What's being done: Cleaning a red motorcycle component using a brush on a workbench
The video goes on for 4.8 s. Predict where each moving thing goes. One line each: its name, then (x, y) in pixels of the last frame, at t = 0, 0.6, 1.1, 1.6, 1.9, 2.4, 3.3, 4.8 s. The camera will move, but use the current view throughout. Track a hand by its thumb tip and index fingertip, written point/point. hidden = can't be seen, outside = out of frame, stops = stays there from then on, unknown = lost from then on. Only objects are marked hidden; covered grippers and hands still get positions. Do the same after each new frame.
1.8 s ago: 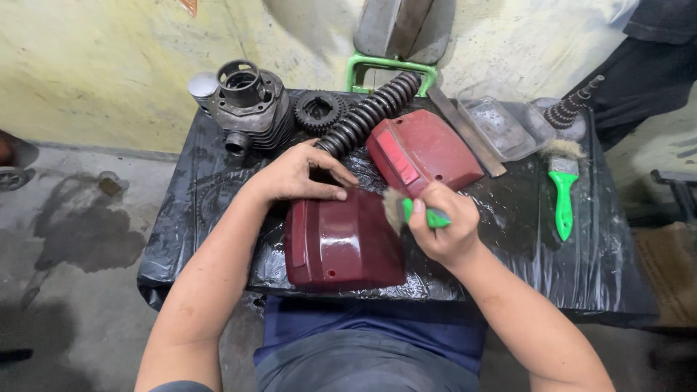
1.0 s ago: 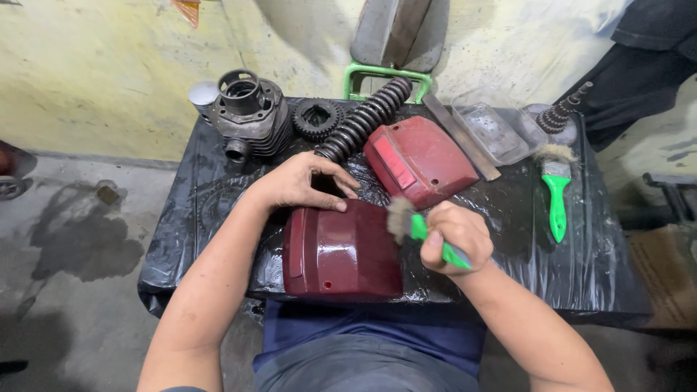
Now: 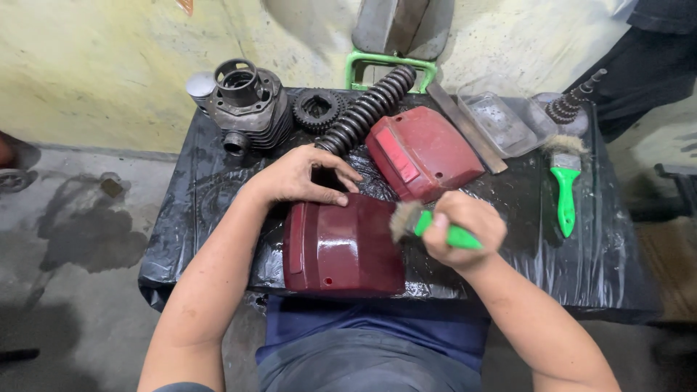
green-handled paintbrush: (431, 226) (436, 225) (427, 230) (422, 242) (428, 258) (419, 252) (429, 215) (388, 208)
left hand: (349, 209)/(361, 184) (349, 209)/(361, 185) (350, 209)/(360, 186) (350, 209)/(362, 186) (349, 209)/(362, 185) (349, 209)/(361, 185) (350, 209)/(363, 184) (347, 161)/(362, 170)
right hand: (437, 209)/(440, 224) (443, 195)/(441, 220) (426, 202)/(428, 221) (448, 219)/(439, 233) (412, 236)/(435, 259) (431, 227)/(443, 244) (429, 185)/(439, 211) (399, 207)/(400, 208)

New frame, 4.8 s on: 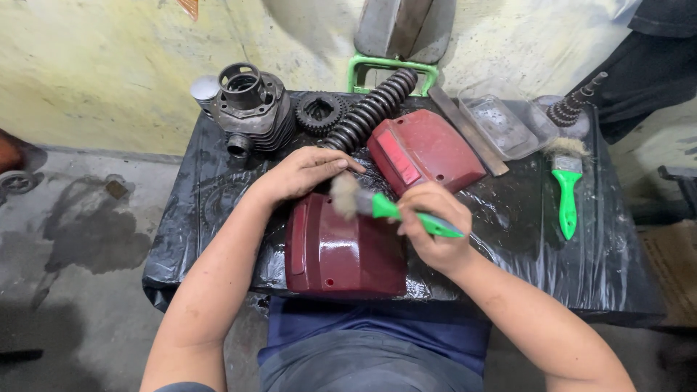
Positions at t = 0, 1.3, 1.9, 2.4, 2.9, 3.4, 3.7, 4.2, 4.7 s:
green-handled paintbrush: (390, 208) (429, 192) (432, 204) (423, 213) (347, 247) (384, 226) (367, 199) (376, 198) (407, 219)
right hand: (400, 208)/(401, 208) (456, 167)/(455, 185) (452, 170)/(446, 189) (447, 179)/(439, 193) (326, 279)/(345, 250) (365, 258)/(364, 234) (346, 220)/(354, 212) (361, 214)/(367, 205) (383, 234)/(400, 222)

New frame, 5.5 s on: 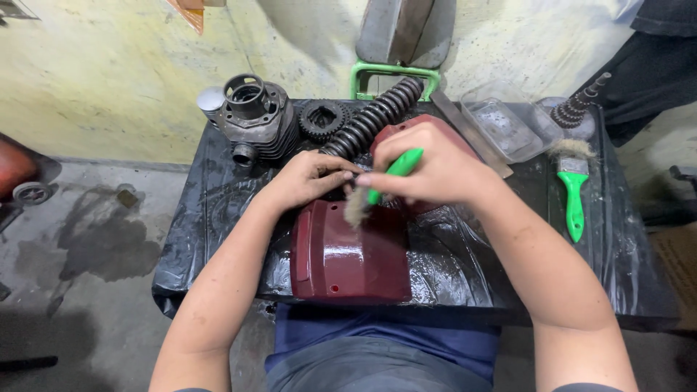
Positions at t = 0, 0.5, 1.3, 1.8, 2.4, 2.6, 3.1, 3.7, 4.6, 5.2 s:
green-handled paintbrush: (381, 186) (346, 217) (339, 215) (349, 288) (341, 249) (350, 285) (357, 194) (370, 184) (381, 252) (348, 320)
left hand: (352, 176)/(363, 174) (353, 177)/(362, 173) (339, 168)/(358, 152) (343, 171)/(360, 156) (337, 161)/(357, 144) (340, 164)/(358, 146) (338, 158)/(359, 148) (343, 165)/(359, 154) (346, 183)/(363, 163) (340, 175)/(361, 163)
right hand: (361, 185)/(378, 188) (335, 230)/(336, 218) (336, 227)/(329, 214) (350, 306)/(335, 303) (344, 269)/(333, 261) (354, 307)/(341, 299) (357, 208)/(356, 203) (365, 199)/(365, 194) (372, 268)/(375, 264) (338, 341)/(363, 325)

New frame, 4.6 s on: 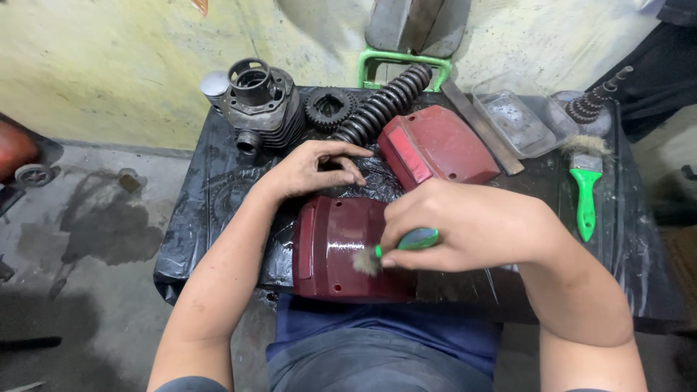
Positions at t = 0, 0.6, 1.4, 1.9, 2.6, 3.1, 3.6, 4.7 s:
green-handled paintbrush: (392, 249) (357, 318) (396, 184) (416, 238) (422, 208) (425, 200) (424, 237) (419, 219)
glossy dark red motorcycle cover: (353, 249) (353, 249) (357, 236) (352, 238) stops
left hand: (354, 176)/(372, 155) (349, 168)/(371, 155) (354, 196)/(372, 162) (353, 201)/(373, 165) stops
right hand: (383, 266)/(385, 262) (346, 340)/(371, 324) (395, 196)/(389, 187) (431, 240)/(406, 243) (432, 218)/(410, 219) (431, 210)/(414, 209) (430, 250)/(405, 252) (436, 234)/(410, 234)

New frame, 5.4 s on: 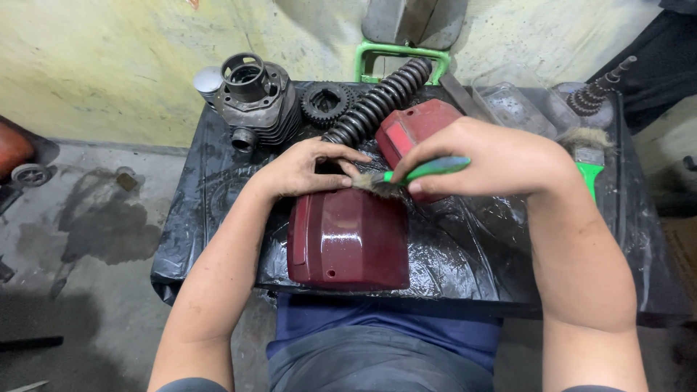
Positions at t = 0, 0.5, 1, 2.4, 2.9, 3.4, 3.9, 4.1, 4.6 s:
green-handled paintbrush: (405, 173) (391, 228) (388, 174) (389, 161) (381, 249) (359, 176) (346, 252) (347, 190) (346, 253)
left hand: (353, 183)/(370, 161) (350, 176)/(371, 161) (350, 168)/(369, 159) (350, 168)/(368, 160) (351, 167)/(370, 160) (336, 143)/(362, 143) (341, 141)/(366, 148) (338, 144)/(364, 147) (339, 133)/(367, 145)
right hand: (411, 193)/(394, 183) (406, 242)/(381, 239) (390, 187)/(381, 179) (386, 171)/(380, 163) (388, 262)/(370, 253) (363, 195)/(355, 170) (355, 268)/(339, 251) (352, 206)/(343, 192) (350, 263)/(335, 252)

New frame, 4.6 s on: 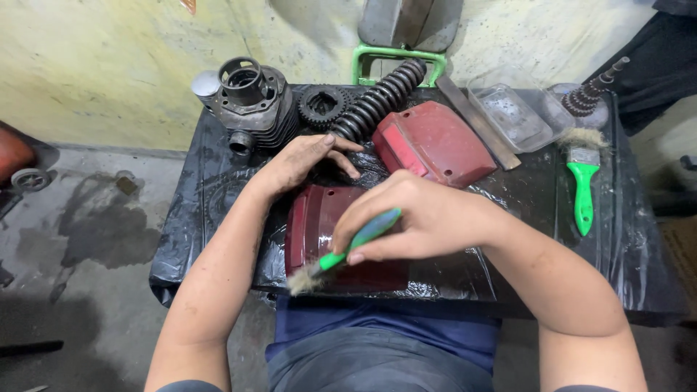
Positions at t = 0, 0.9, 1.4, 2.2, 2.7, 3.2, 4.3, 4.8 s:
green-handled paintbrush: (342, 253) (343, 231) (330, 229) (305, 199) (290, 254) (313, 190) (308, 200) (335, 192)
left hand: (336, 134)/(364, 146) (324, 126)/(365, 150) (316, 121)/(362, 149) (314, 122)/(355, 146) (312, 123)/(356, 143) (316, 125)/(353, 144) stops
right hand: (346, 263)/(331, 251) (351, 237)/(337, 226) (330, 235)/(315, 208) (315, 201)/(296, 152) (293, 252)/(256, 218) (319, 193)/(304, 170) (312, 202)/(306, 188) (340, 186)/(335, 175)

